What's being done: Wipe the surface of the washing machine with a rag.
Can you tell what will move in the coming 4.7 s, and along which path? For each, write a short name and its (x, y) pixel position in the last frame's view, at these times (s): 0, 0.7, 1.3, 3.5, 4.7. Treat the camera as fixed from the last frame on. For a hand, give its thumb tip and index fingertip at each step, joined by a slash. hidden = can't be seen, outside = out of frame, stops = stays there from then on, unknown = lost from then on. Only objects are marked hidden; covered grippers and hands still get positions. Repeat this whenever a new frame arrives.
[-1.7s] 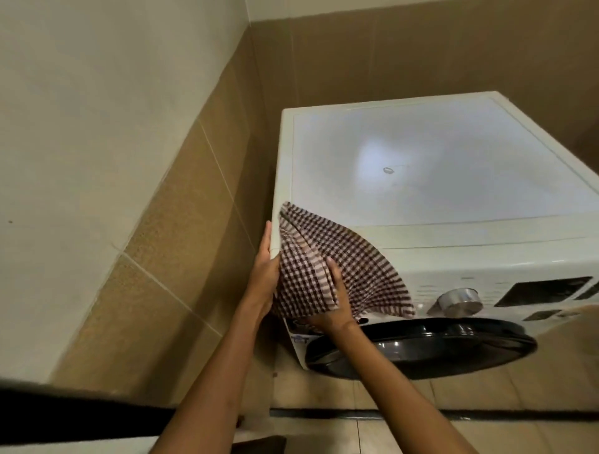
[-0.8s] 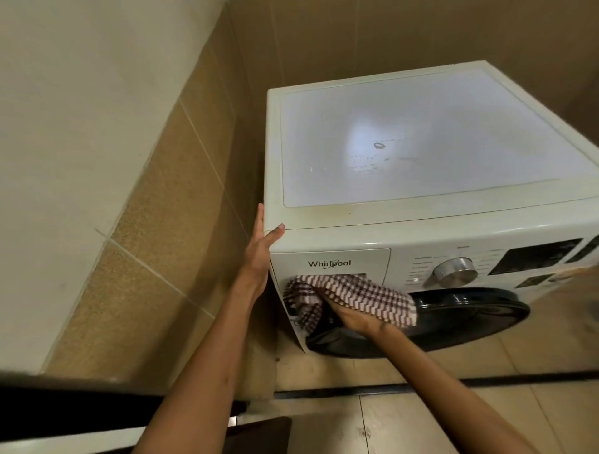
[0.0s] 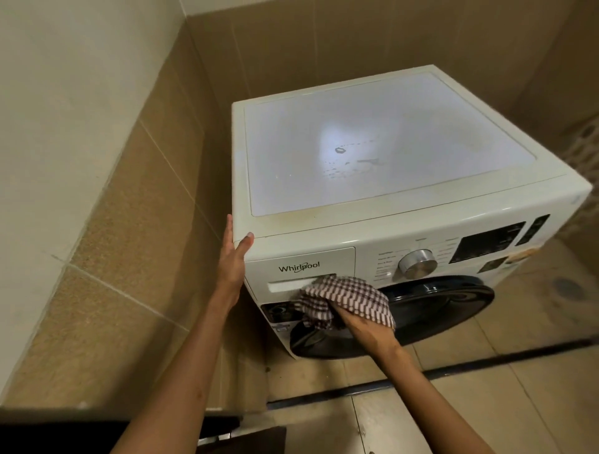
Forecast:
maroon and white checkered rag: (343, 299) (375, 220) (420, 209) (415, 207) (506, 197)
left hand: (251, 235)/(230, 215) (373, 207)/(359, 181) (420, 195)/(392, 176) (373, 206)/(378, 196) (379, 207)/(384, 197)
right hand: (344, 295)/(345, 290) (377, 209)/(368, 185) (418, 198)/(403, 175) (400, 217)/(398, 204) (502, 208)/(515, 190)

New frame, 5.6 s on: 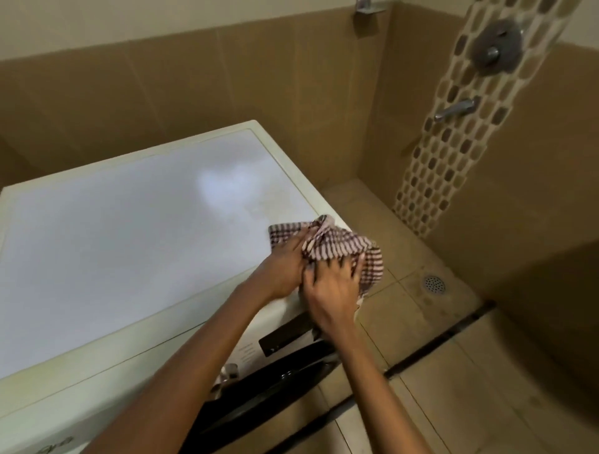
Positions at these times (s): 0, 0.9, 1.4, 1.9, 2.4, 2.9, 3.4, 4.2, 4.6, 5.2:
maroon and white checkered rag: (332, 248) (181, 286) (169, 284) (126, 287) (52, 302) (49, 267) (99, 205) (181, 176) (110, 220) (241, 199)
left hand: (314, 255)/(319, 223) (137, 272)/(141, 223) (135, 242)/(112, 228) (78, 266)/(62, 250) outside outside (68, 189)/(58, 175) (156, 162)/(145, 148) (85, 201)/(69, 190) (222, 184)/(206, 169)
right hand: (310, 261)/(313, 271) (185, 248)/(196, 230) (165, 236)/(179, 216) (90, 277)/(105, 266) outside outside (80, 183)/(86, 164) (164, 159)/(167, 142) (89, 200)/(91, 179) (220, 179)/(225, 164)

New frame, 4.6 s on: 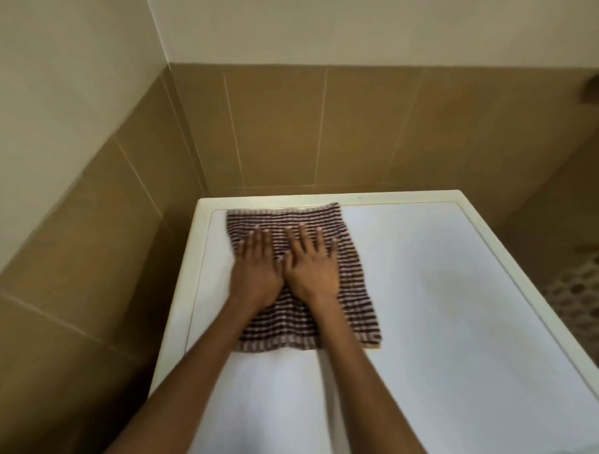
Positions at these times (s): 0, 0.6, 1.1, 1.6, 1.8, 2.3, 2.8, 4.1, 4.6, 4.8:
maroon and white checkered rag: (295, 278) (463, 318) (383, 294) (415, 240) (461, 243) (357, 316) (448, 371) (572, 375) outside outside
left hand: (281, 252)/(263, 229) (445, 290)/(421, 258) (365, 268)/(337, 244) (402, 212)/(381, 192) (454, 217)/(451, 196) (351, 290)/(313, 261) (445, 360)/(392, 306) (586, 342)/(558, 320) outside outside
right hand: (285, 251)/(288, 224) (452, 288)/(442, 257) (373, 271)/(367, 242) (409, 215)/(402, 195) (464, 220)/(471, 203) (348, 297)/(338, 280) (433, 340)/(417, 297) outside/(561, 327) outside outside

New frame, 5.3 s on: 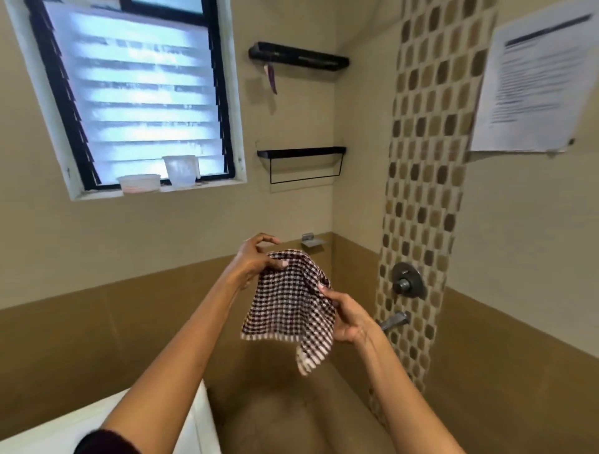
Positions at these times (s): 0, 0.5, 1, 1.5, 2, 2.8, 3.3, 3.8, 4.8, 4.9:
maroon and white checkered rag: (292, 304) (296, 317) (316, 335) (316, 329) (308, 329) (315, 331) (306, 285) (301, 272) (339, 250) (341, 248)
left hand: (284, 266)/(281, 244) (261, 287)/(261, 270) (253, 305)/(260, 299) (254, 300)/(256, 296) (240, 307)/(246, 296) (242, 307)/(248, 321) (265, 210)/(276, 206) (281, 212)/(299, 218) (320, 244)/(332, 253) (326, 249)/(330, 251)
right hand: (311, 295)/(303, 301) (336, 287)/(333, 293) (352, 299)/(357, 308) (359, 302)/(363, 301) (354, 295)/(353, 290) (377, 290)/(374, 287) (371, 215)/(358, 209) (306, 213)/(315, 210) (358, 224)/(353, 229) (361, 228)/(358, 232)

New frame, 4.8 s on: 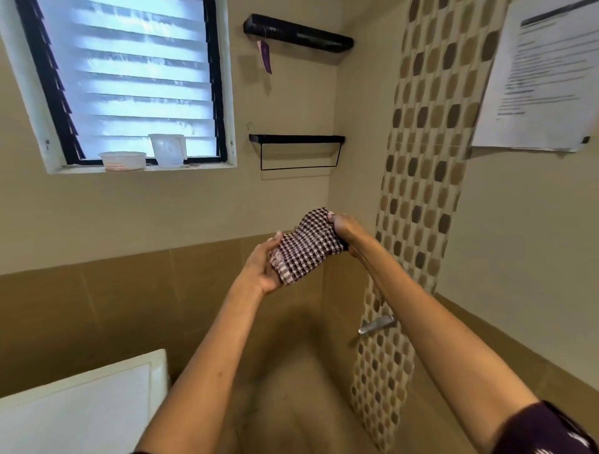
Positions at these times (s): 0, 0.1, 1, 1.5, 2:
maroon and white checkered rag: (307, 245) (311, 242) (281, 160) (277, 126) (271, 135)
left hand: (285, 237)/(297, 248) (293, 243)/(297, 245) (266, 155)/(266, 155) (265, 118)/(263, 121) (260, 130)/(254, 129)
right hand: (330, 218)/(327, 223) (335, 222)/(334, 227) (295, 154)/(295, 155) (286, 119)/(290, 121) (284, 130)/(286, 131)

